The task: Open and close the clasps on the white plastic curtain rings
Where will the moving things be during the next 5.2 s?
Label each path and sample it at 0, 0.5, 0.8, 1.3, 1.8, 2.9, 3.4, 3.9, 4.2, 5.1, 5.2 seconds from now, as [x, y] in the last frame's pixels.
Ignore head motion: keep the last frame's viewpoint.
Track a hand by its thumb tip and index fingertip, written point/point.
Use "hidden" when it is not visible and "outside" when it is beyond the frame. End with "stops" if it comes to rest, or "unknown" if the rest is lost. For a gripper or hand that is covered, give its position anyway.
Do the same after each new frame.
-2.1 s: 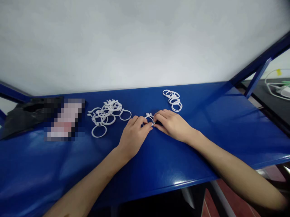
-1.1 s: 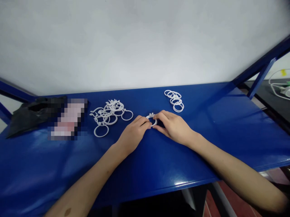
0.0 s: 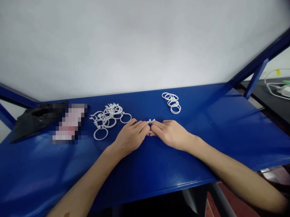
stack of white curtain rings: [150, 127] [142, 116] hidden hidden hidden hidden hidden hidden hidden hidden hidden
bunch of white curtain rings: [174, 105] [174, 105] [174, 103] [162, 112] [157, 113] [158, 109] [156, 112] [149, 118] stops
left hand: [146, 128]/[146, 134] [141, 121]/[142, 124] [130, 116]/[126, 119] [134, 116]/[133, 115] [147, 127]/[147, 126] [149, 129]/[149, 127] [149, 129]/[148, 127] [144, 123]/[144, 121] [141, 122]/[144, 114] [149, 127]/[147, 127] [148, 126]/[146, 128]
right hand: [150, 133]/[154, 133] [150, 126]/[146, 122] [169, 107]/[174, 99] [159, 120]/[160, 112] [154, 123]/[159, 121] [158, 110]/[161, 112] [154, 116]/[157, 118] [152, 123]/[151, 125] [152, 127]/[150, 127] [152, 127]/[151, 128] [151, 128]/[151, 130]

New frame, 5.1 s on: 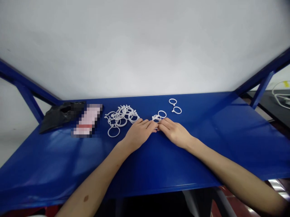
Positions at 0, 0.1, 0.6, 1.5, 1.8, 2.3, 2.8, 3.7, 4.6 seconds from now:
pair of white curtain rings: hidden hidden hidden [158, 117] [158, 119] [157, 119] [156, 119] [152, 124] [152, 126]
left hand: [156, 128]/[154, 129] [156, 127]/[153, 130] [156, 126]/[154, 129] [127, 111]/[126, 110] [126, 109]/[122, 118] [131, 111]/[126, 115] [149, 123]/[148, 123] [149, 121]/[149, 121] [149, 124]/[147, 126]
right hand: [160, 129]/[158, 130] [159, 129]/[158, 132] [159, 128]/[160, 131] [161, 122]/[159, 116] [161, 122]/[160, 121] [160, 123]/[160, 122] [159, 123]/[158, 123] [159, 123]/[156, 122] [156, 127]/[155, 126]

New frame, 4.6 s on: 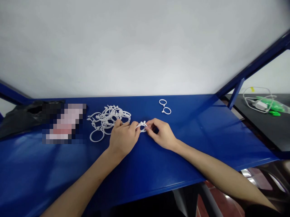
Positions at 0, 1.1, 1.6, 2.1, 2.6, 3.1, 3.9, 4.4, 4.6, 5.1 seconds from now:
white plastic curtain ring: [167, 111] [161, 117] [162, 114] [164, 101] [165, 109] [163, 114] [160, 116] [159, 119] [158, 120] [150, 124]
white plastic curtain ring: [163, 102] [163, 102] [163, 102] [165, 99] [165, 107] [163, 113] [160, 115] [159, 118] [158, 118] [150, 123]
left hand: [139, 125]/[136, 127] [142, 125]/[139, 124] [141, 124]/[140, 125] [143, 134]/[144, 134] [145, 132]/[145, 134] [144, 133]/[146, 132] [143, 131]/[141, 132] [142, 132]/[143, 134] [144, 132]/[143, 134] [147, 131]/[147, 131]
right hand: [146, 128]/[145, 126] [161, 121]/[159, 118] [165, 117]/[163, 119] [169, 101]/[165, 103] [166, 111]/[164, 112] [163, 118]/[163, 118] [162, 120]/[162, 121] [160, 123]/[159, 125] [159, 123]/[159, 124] [148, 130]/[150, 129]

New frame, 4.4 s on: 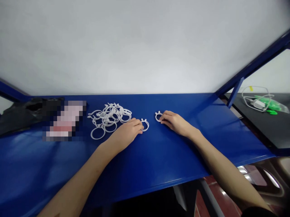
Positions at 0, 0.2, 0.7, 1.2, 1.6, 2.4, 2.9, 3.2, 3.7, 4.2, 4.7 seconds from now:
pair of white curtain rings: [144, 125] [145, 125] [148, 126] [148, 125] [148, 124] [149, 126] [149, 127] [148, 126] [149, 127] [145, 122] [135, 114]
white plastic curtain ring: [159, 118] [158, 118] [151, 122] [150, 122] [148, 123] [149, 125] [149, 126] [149, 125] [150, 126] [151, 122] [136, 114]
white plastic curtain ring: [159, 116] [158, 117] [151, 121] [150, 120] [148, 121] [149, 124] [149, 125] [149, 123] [150, 124] [151, 121] [136, 112]
left hand: [143, 130]/[144, 132] [145, 130]/[144, 132] [147, 129]/[148, 129] [144, 127]/[146, 127] [146, 130]/[147, 118] [148, 130]/[150, 119] [147, 130]/[146, 132] [147, 128]/[145, 129] [149, 132]/[147, 135] [145, 126]/[144, 130] [134, 118]/[132, 120]
right hand: [161, 121]/[159, 123] [160, 121]/[159, 122] [149, 128]/[151, 127] [147, 130]/[149, 130] [148, 129]/[149, 128] [151, 132]/[151, 131] [149, 133]/[151, 132] [151, 130]/[152, 132] [154, 132]/[155, 135] [151, 129]/[153, 133] [151, 130]/[146, 120]

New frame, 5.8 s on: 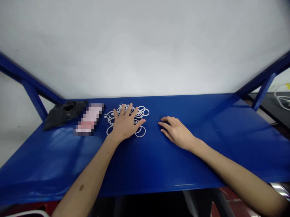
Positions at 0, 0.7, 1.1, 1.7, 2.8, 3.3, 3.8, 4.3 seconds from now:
white plastic curtain ring: hidden hidden hidden hidden [145, 123] [154, 131] stops
left hand: [143, 120]/[139, 108] [142, 116]/[140, 107] [158, 131]/[159, 130] [144, 123]/[150, 122] [143, 119]/[141, 123] [151, 124]/[151, 130] [158, 135]/[158, 123] [156, 134]/[159, 126]
right hand: [162, 129]/[158, 124] [162, 129]/[157, 124] [167, 124]/[166, 116] [167, 124]/[167, 116] [164, 128]/[161, 117] [162, 133]/[160, 129] [163, 133]/[160, 131] [163, 135]/[160, 136]

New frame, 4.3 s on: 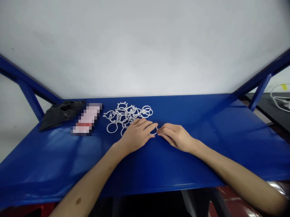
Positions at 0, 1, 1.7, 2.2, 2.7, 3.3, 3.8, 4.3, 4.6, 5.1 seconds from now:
white plastic curtain ring: [153, 130] [153, 127] [172, 120] [185, 114] stops
white plastic curtain ring: [147, 110] [147, 110] [147, 110] [147, 110] [161, 117] [155, 126] [157, 126] [161, 123] [182, 110] [179, 112]
left hand: [154, 134]/[158, 126] [157, 134]/[156, 119] [147, 122]/[145, 115] [146, 122]/[144, 116] [145, 121]/[142, 117] [150, 125]/[152, 122] [151, 126]/[153, 125] [150, 125]/[151, 120] [146, 123]/[146, 120] [146, 123]/[146, 120]
right hand: [161, 136]/[158, 136] [162, 128]/[158, 127] [181, 109]/[179, 107] [154, 117]/[152, 113] [165, 115]/[164, 116] [160, 122]/[157, 120] [155, 133]/[153, 121] [159, 126]/[157, 116] [181, 110]/[182, 106] [164, 121]/[161, 112]

